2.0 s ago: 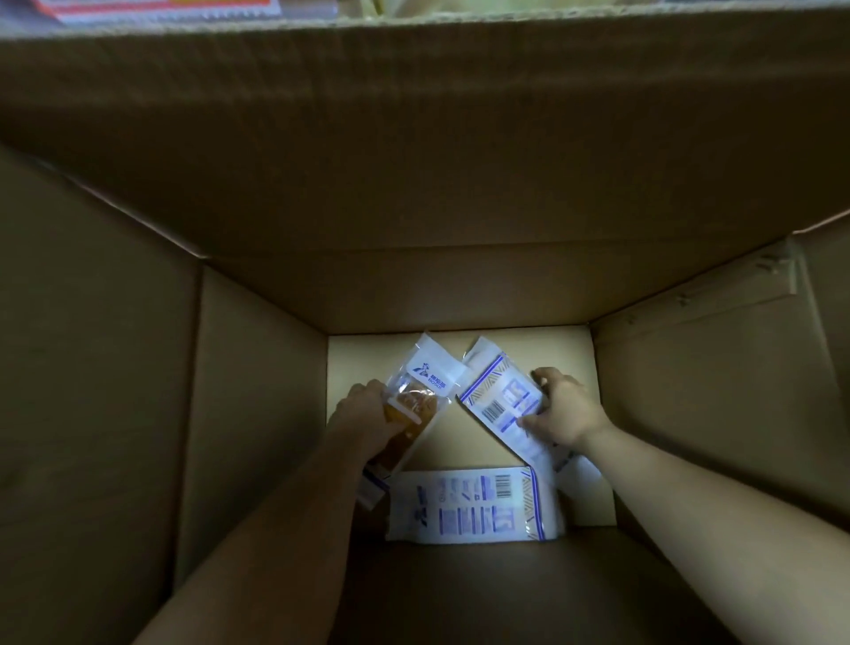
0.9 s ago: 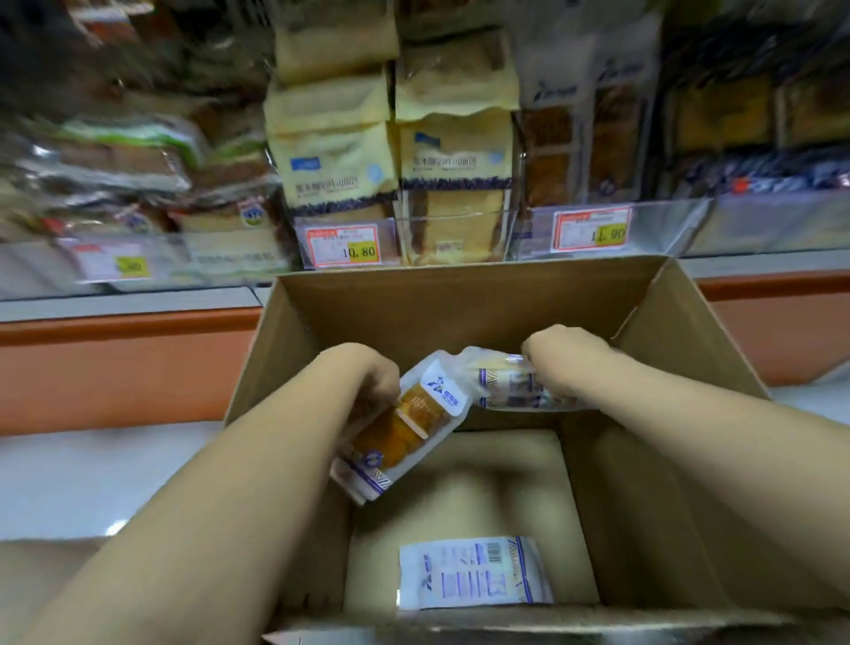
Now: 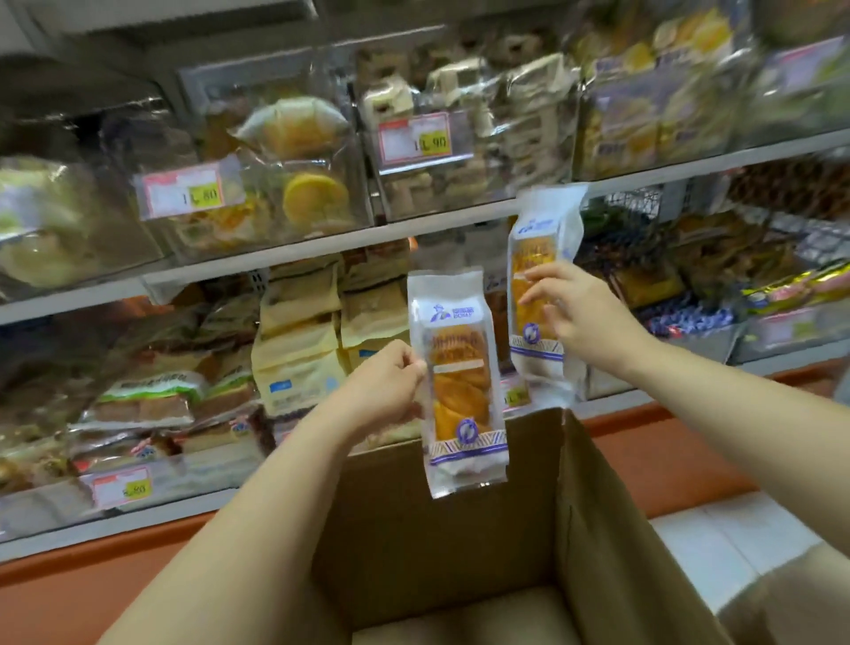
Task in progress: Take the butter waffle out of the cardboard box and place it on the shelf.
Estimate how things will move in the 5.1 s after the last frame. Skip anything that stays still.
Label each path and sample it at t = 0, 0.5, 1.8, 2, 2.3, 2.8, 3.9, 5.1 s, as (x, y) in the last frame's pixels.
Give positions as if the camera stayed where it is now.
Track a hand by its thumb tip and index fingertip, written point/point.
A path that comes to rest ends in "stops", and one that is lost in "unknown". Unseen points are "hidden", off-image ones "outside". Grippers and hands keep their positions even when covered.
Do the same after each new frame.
white and blue waffle packet: (458, 383) (486, 361) (524, 320) stops
white and blue waffle packet: outside outside outside outside outside outside outside (470, 274)
left hand: (421, 354)/(420, 374) (445, 337)/(452, 349) (524, 353)/(523, 354) (525, 356)/(524, 346) (477, 403)/(490, 389) (392, 595)/(399, 581) outside (479, 319)/(465, 288)
right hand: (551, 306)/(526, 308) (536, 279)/(513, 279) (539, 339)/(528, 335) (536, 341)/(529, 338) (505, 376)/(493, 369) (450, 603)/(438, 585) outside (507, 383)/(476, 350)

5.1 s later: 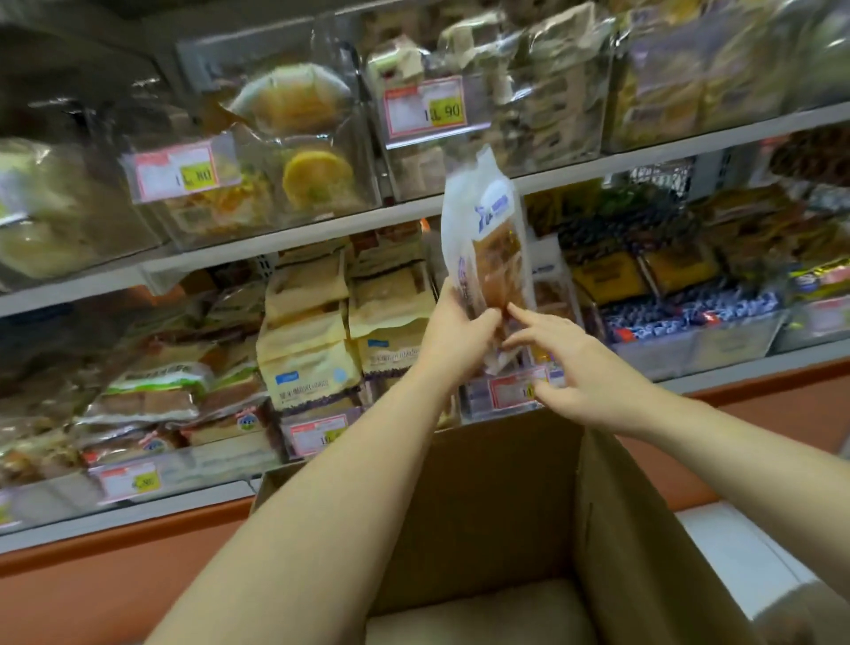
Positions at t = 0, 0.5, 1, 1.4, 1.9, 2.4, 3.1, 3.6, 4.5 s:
white and blue waffle packet: (487, 259) (525, 306) (487, 329) (492, 335) stops
left hand: (497, 309)/(481, 275) (508, 354)/(506, 341) (487, 304)/(484, 264) (502, 326)/(485, 243) (521, 297)/(487, 235) (509, 300)/(484, 235) (509, 299)/(483, 236) (508, 298)/(484, 236) (497, 354)/(529, 273)
right hand: (527, 378)/(493, 342) (538, 344)/(526, 318) (515, 336)/(485, 318) (519, 314)/(518, 273) (500, 257)/(500, 224) (489, 246)/(485, 236) (505, 229)/(510, 228) (511, 244)/(511, 233) (538, 331)/(521, 255)

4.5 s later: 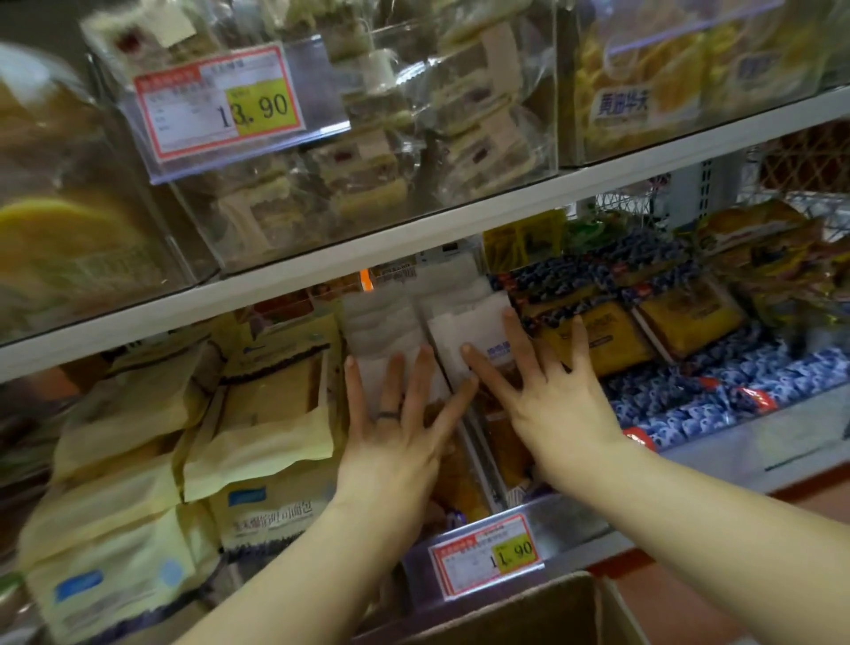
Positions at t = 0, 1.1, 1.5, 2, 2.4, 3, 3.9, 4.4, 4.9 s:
pale yellow toast bag: (139, 406) (139, 406) (139, 406) (139, 406) (139, 406) (139, 406) (145, 394) (183, 380) (182, 390)
left hand: (447, 482)/(475, 360) (468, 310)/(446, 286) (453, 293)/(465, 275) (453, 326)/(453, 312) (458, 416)/(438, 337) (285, 513)/(286, 433) (98, 423)/(124, 398) (143, 411)/(170, 383) (188, 468)/(182, 399)
right hand: (506, 437)/(463, 329) (486, 410)/(514, 327) (486, 410)/(513, 323) (512, 430)/(475, 380) (479, 414)/(449, 337) (336, 496)/(301, 399) (183, 438)/(174, 353) (204, 426)/(201, 362) (187, 444)/(213, 365)

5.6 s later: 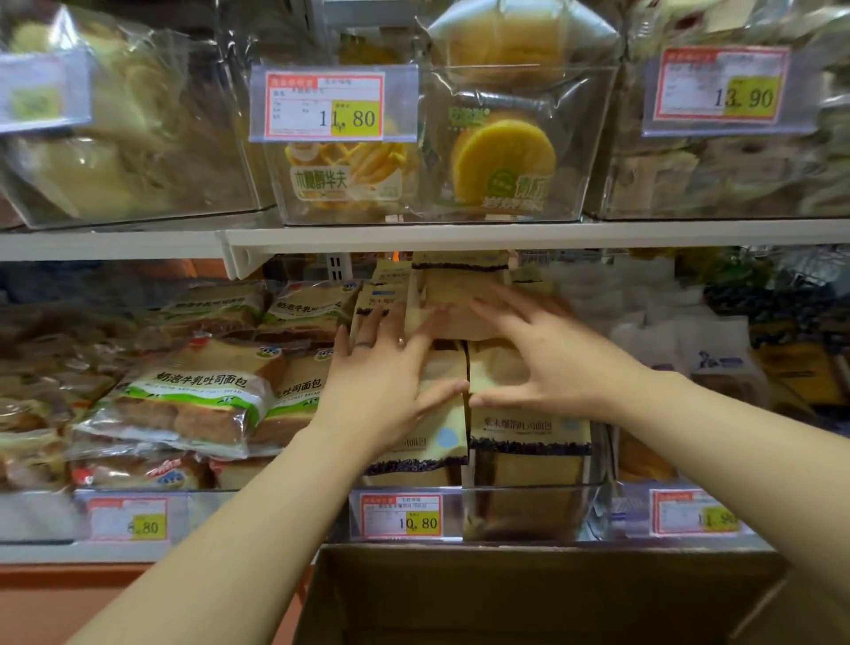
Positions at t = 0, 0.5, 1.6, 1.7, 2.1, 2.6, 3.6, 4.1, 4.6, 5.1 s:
pale yellow toast bag: (460, 298) (464, 302) (464, 302) (464, 302) (464, 302) (463, 312) (479, 311) stops
left hand: (465, 376)/(441, 309) (469, 494)/(470, 437) (406, 469)/(433, 414) (408, 476)/(437, 420) (425, 419)/(429, 343) (443, 392)/(450, 310) (205, 443)/(202, 361) (172, 375)/(199, 342) (217, 327)/(230, 301) (208, 336)/(232, 305)
right hand: (466, 395)/(463, 293) (489, 515)/(470, 453) (500, 490)/(484, 451) (500, 498)/(482, 461) (529, 420)/(514, 353) (501, 397)/(484, 309) (194, 467)/(185, 375) (165, 390)/(208, 340) (211, 343)/(273, 311) (86, 427)/(157, 352)

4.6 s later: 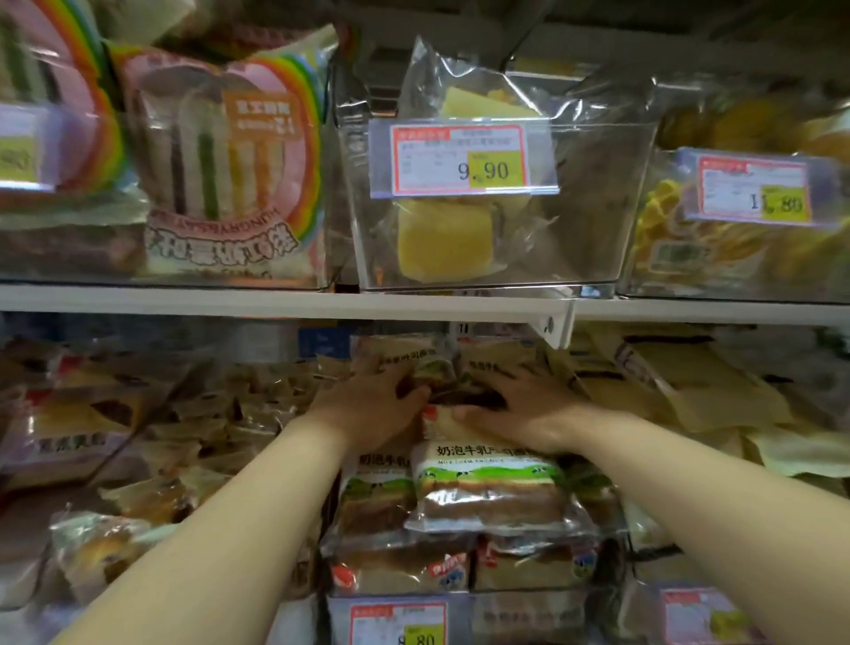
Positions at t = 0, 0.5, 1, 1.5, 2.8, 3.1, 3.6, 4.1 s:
left hand: (430, 387)/(416, 356) (441, 398)/(438, 363) (422, 387)/(429, 362) (378, 524)/(385, 453) (215, 496)/(224, 479) (241, 448)/(251, 440) (278, 433)/(293, 424) (247, 544)/(289, 444)
right hand: (448, 407)/(465, 369) (421, 517)/(423, 419) (451, 459)/(442, 383) (461, 550)/(454, 438) (237, 558)/(245, 463) (268, 549)/(288, 501) (266, 535)/(276, 490) (263, 542)/(281, 502)

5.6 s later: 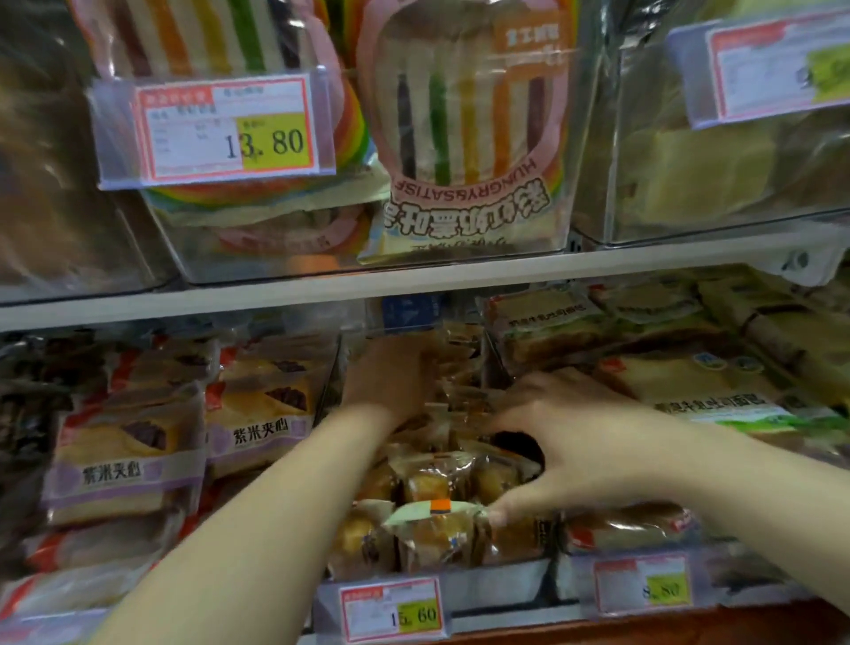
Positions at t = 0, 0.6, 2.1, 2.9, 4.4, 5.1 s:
left hand: (440, 362)/(441, 358) (463, 360)/(469, 349) (425, 358)/(441, 340) (452, 416)/(461, 400) (493, 432)/(491, 405) (471, 447)/(488, 422)
right hand: (482, 524)/(471, 431) (495, 507)/(459, 437) (493, 522)/(468, 424) (569, 578)/(518, 508) (556, 541)/(511, 501) (553, 572)/(513, 506)

